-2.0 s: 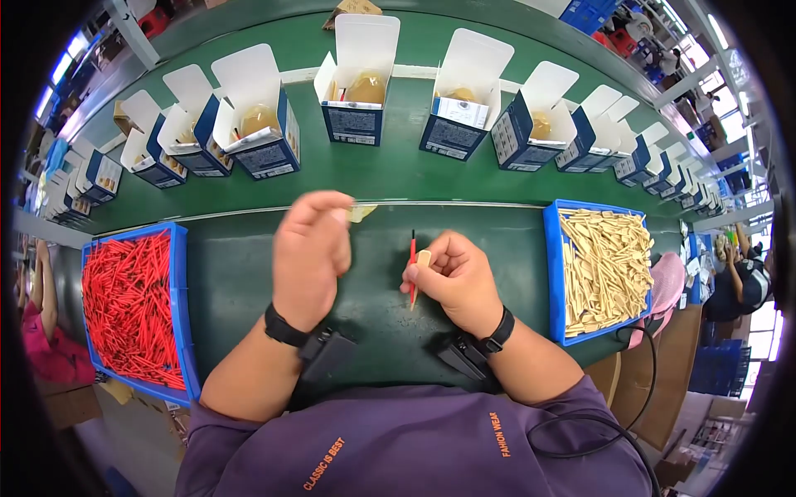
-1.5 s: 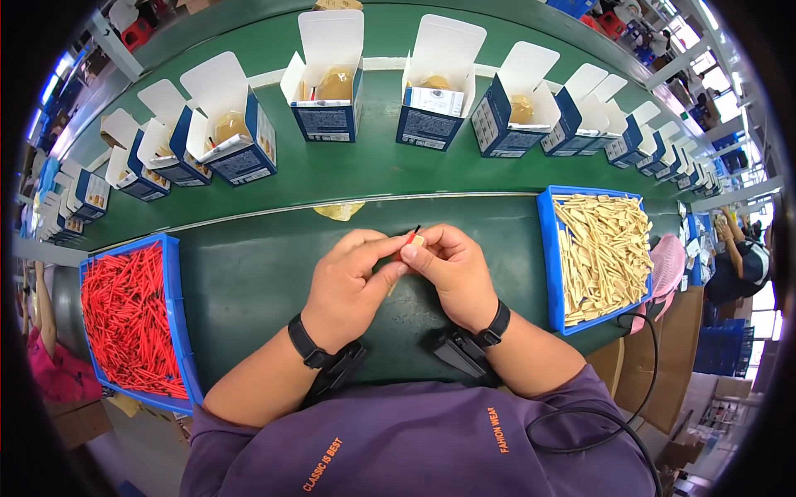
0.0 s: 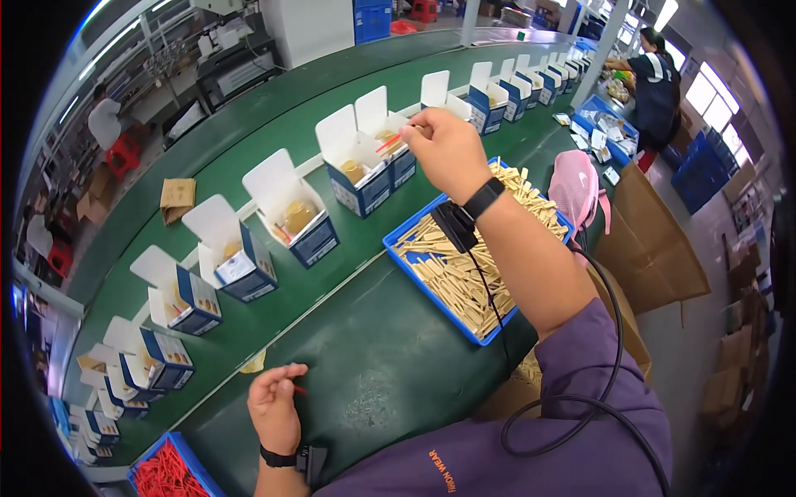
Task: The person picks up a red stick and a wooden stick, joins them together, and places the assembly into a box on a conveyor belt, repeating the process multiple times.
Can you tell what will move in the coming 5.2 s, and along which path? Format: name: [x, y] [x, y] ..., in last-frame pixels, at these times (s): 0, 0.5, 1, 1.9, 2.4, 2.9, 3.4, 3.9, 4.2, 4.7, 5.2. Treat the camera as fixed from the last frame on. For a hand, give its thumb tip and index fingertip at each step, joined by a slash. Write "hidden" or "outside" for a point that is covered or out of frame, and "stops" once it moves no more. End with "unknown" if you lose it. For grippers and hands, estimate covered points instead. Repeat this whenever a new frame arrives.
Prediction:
red stick with black tip: [389, 143] [398, 141] [331, 179] hidden hidden hidden hidden hidden hidden hidden hidden
red stick with black tip: [296, 388] [315, 376] [297, 379] [283, 384] [270, 391] [265, 403] [244, 419] [276, 420] [246, 402] [291, 392] [290, 391]
flat wooden stick: hidden hidden hidden hidden hidden hidden hidden [374, 288] [285, 361] [305, 385] [300, 386]
open blue and white box: [357, 176] [357, 176] [345, 198] [331, 211] [311, 217] [303, 235] [287, 257] stops
left hand: [284, 380]/[278, 366] [295, 358]/[285, 342] [278, 361]/[270, 347] [269, 366]/[263, 352] [260, 375]/[254, 361] [256, 385]/[250, 372] [242, 409]/[237, 392] [265, 409]/[260, 389] [249, 405]/[247, 387] [293, 394]/[295, 374] [303, 391]/[287, 361]
right hand: [405, 132]/[414, 130] [407, 123]/[412, 123] [334, 164]/[344, 164] [315, 217]/[327, 214] [287, 228]/[299, 226] [269, 235]/[279, 233] [247, 283]/[255, 267] [389, 294]/[391, 284] [298, 369]/[296, 363] [300, 394]/[293, 386] [297, 381]/[298, 386]

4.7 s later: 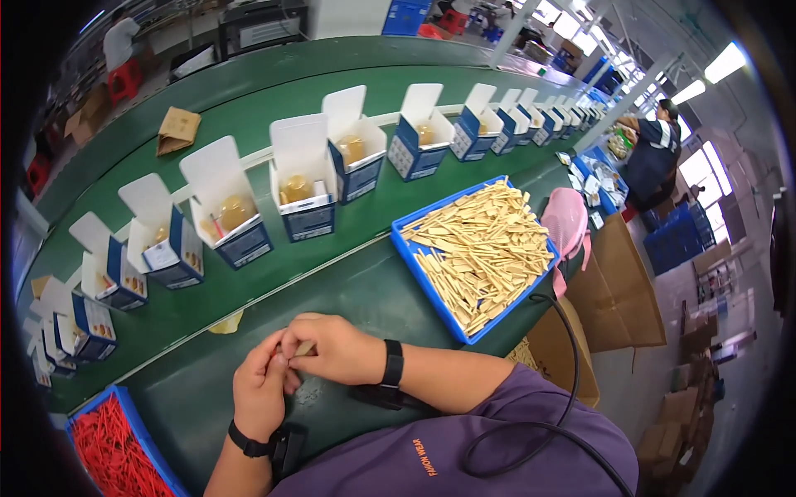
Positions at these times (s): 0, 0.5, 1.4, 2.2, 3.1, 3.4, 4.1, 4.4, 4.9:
red stick with black tip: [279, 357] [277, 355] [275, 353] [321, 162] hidden hidden hidden hidden hidden
flat wooden stick: hidden hidden hidden hidden hidden hidden hidden [358, 410] [269, 468]
open blue and white box: [306, 198] [306, 198] [306, 198] [306, 198] [360, 153] [349, 149] [187, 255] stops
open blue and white box: [356, 157] [356, 157] [356, 157] [332, 172] [242, 206] stops
left hand: [281, 360]/[287, 336] [297, 357]/[284, 317] [267, 364]/[276, 360] [292, 356]/[296, 340] unknown
right hand: [293, 360]/[287, 349] [294, 343]/[293, 349] [273, 349]/[271, 350] [321, 147]/[328, 149] [409, 154]/[409, 158] [392, 153]/[395, 156] [503, 254]/[509, 253] [373, 434]/[366, 419] [283, 471]/[273, 465]

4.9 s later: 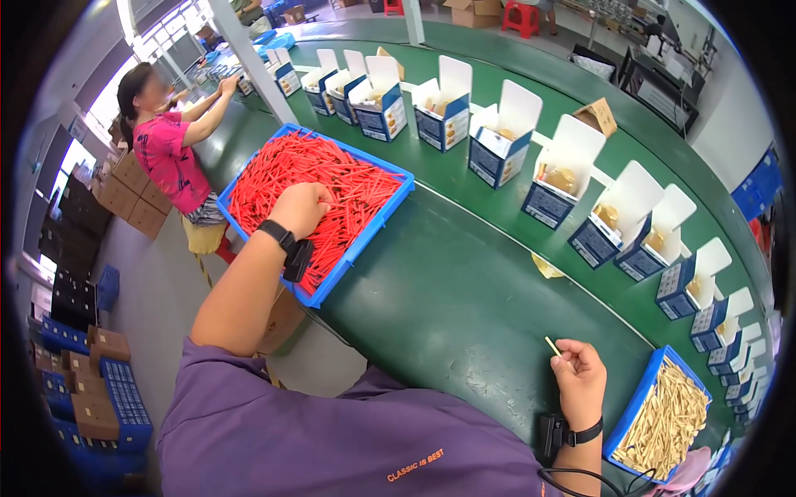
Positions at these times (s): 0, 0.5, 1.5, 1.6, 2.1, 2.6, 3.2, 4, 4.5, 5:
red stick with black tip: hidden [500, 247] [617, 320] [611, 320] [601, 320] [707, 261] hidden hidden hidden [628, 186]
flat wooden stick: [553, 347] [612, 351] [644, 327] [640, 324] [616, 317] [708, 262] hidden hidden hidden hidden
open blue and white box: [688, 287] [688, 287] [688, 287] [688, 287] [688, 287] [688, 287] [697, 272] [654, 276] [626, 205] [626, 205]
left hand: [326, 204]/[326, 197] [514, 243]/[515, 241] [629, 321]/[630, 322] [620, 322]/[620, 324] [604, 317]/[604, 319] [618, 315]/[618, 313] [643, 336]/[644, 333] [490, 317]/[503, 305] [267, 182]/[265, 150] [279, 156]/[286, 147]
right hand: [559, 358]/[559, 349] [608, 347]/[614, 333] [641, 325]/[648, 306] [634, 324]/[640, 304] [613, 317]/[611, 313] [719, 268]/[717, 271] [712, 264]/[713, 270] [658, 262]/[663, 263] [614, 192]/[616, 176] [558, 312]/[557, 302]

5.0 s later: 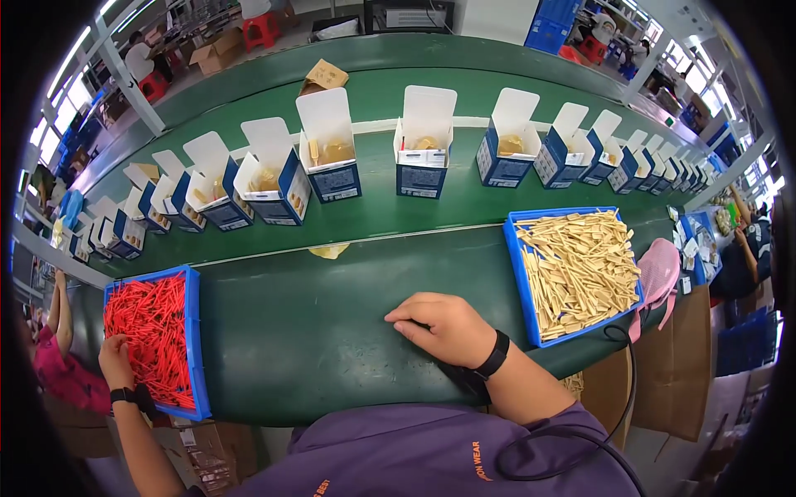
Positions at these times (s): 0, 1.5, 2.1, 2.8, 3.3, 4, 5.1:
bunch of red sticks: hidden [399, 282] [403, 273] [404, 272] [414, 269] [423, 261] [441, 265]
flat wooden stick: hidden hidden hidden hidden [561, 229] hidden [477, 310]
left hand: [120, 346]/[118, 334] [385, 268]/[395, 266] [409, 278]/[409, 291] [407, 270]/[414, 285] [418, 268]/[424, 283] [428, 260]/[433, 265] [443, 268]/[447, 277]
right hand: [403, 328]/[395, 320] [414, 264]/[407, 272] [479, 242]/[484, 238] [551, 244]/[550, 237] [556, 231]/[556, 226] [428, 290]/[434, 288] [482, 307]/[480, 295]

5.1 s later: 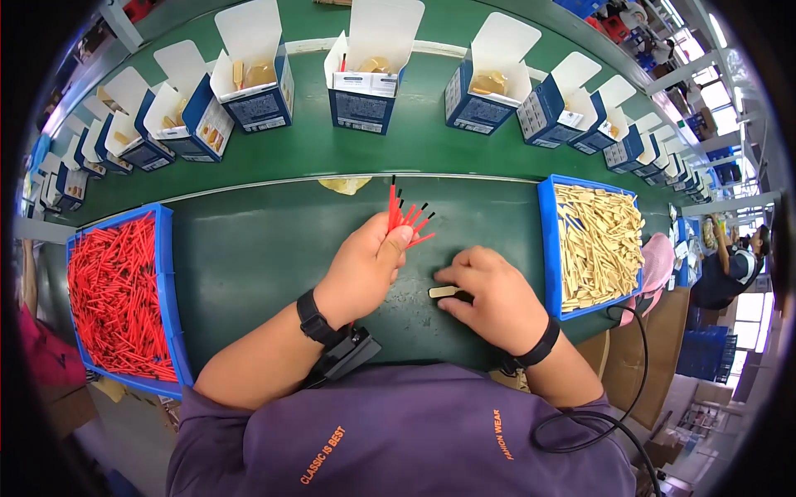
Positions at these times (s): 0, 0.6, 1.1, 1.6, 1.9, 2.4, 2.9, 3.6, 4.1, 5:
bunch of red sticks: [402, 225] [417, 243] [421, 255] [423, 248] [416, 238] [413, 233] [402, 212] [403, 216] [410, 222] [425, 219]
flat wooden stick: [444, 292] [447, 239] [430, 259] [455, 72] [452, 86] hidden hidden hidden [391, 69] [391, 69]
red stick with black tip: hidden hidden [424, 238] [452, 63] [450, 82] hidden hidden hidden [399, 72] [399, 72]
flat wooden stick: hidden hidden hidden hidden hidden hidden hidden [595, 194] [428, 242] [508, 162]
open blue and white box: [488, 92] [488, 92] [488, 92] [488, 92] [454, 84] [448, 81] [439, 63] [420, 76] stops
left hand: [404, 230]/[408, 242] [419, 252]/[421, 257] [423, 263]/[418, 267] [422, 252]/[424, 262] [417, 241]/[424, 251] [415, 236]/[420, 246] [406, 216]/[415, 218] [412, 222]/[424, 216] [417, 232]/[422, 231] [435, 226]/[442, 233]
right hand: [451, 288]/[452, 273] [450, 227]/[445, 223] [429, 230]/[430, 232] [475, 52]/[483, 56] [457, 82]/[464, 84] [436, 93]/[441, 97] [453, 81]/[455, 79] [596, 208]/[597, 199] [433, 232]/[441, 226] [541, 155]/[530, 159]

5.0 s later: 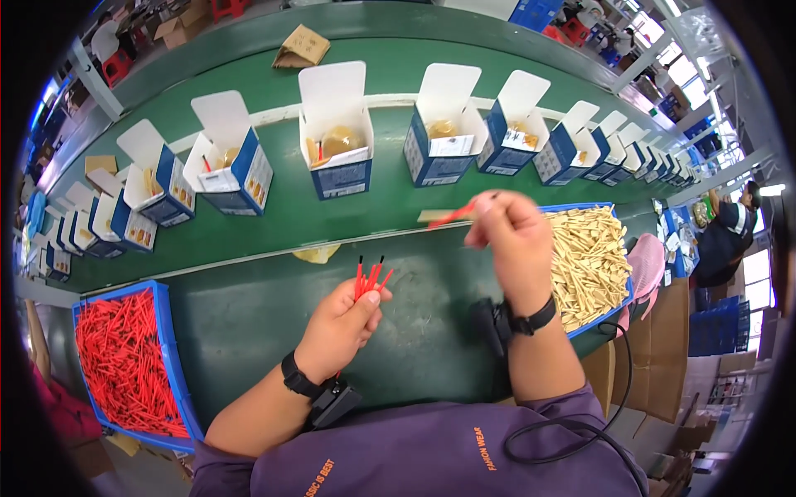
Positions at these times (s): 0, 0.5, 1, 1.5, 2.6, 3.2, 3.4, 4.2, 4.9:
bunch of red sticks: [367, 286] [373, 281] [372, 271] [381, 267] [285, 294] [306, 297] [319, 305] [316, 306] [323, 299]
red stick with black tip: [455, 215] [434, 140] hidden hidden hidden hidden hidden hidden hidden
flat wooden stick: hidden hidden hidden hidden [405, 304] [335, 287] [340, 297] [341, 291] [398, 132]
red stick with black tip: hidden hidden hidden hidden hidden hidden hidden [329, 294] [400, 125]
open blue and white box: [444, 140] [435, 143] [438, 132] [429, 128] [261, 176] stops
left hand: [377, 292]/[387, 297] [379, 286]/[390, 289] [383, 274]/[393, 276] [387, 274]/[398, 276] [283, 304]/[299, 304] [311, 310]/[321, 311] [320, 316]/[335, 319] [322, 318]/[335, 325] [330, 311]/[344, 317]
right hand: [473, 200]/[464, 205] [431, 131]/[437, 132] [429, 138]/[438, 144] [425, 149]/[427, 155] [432, 303]/[433, 295] [329, 285]/[328, 280] [337, 285]/[333, 277] [336, 290]/[334, 281] [424, 113]/[428, 120]

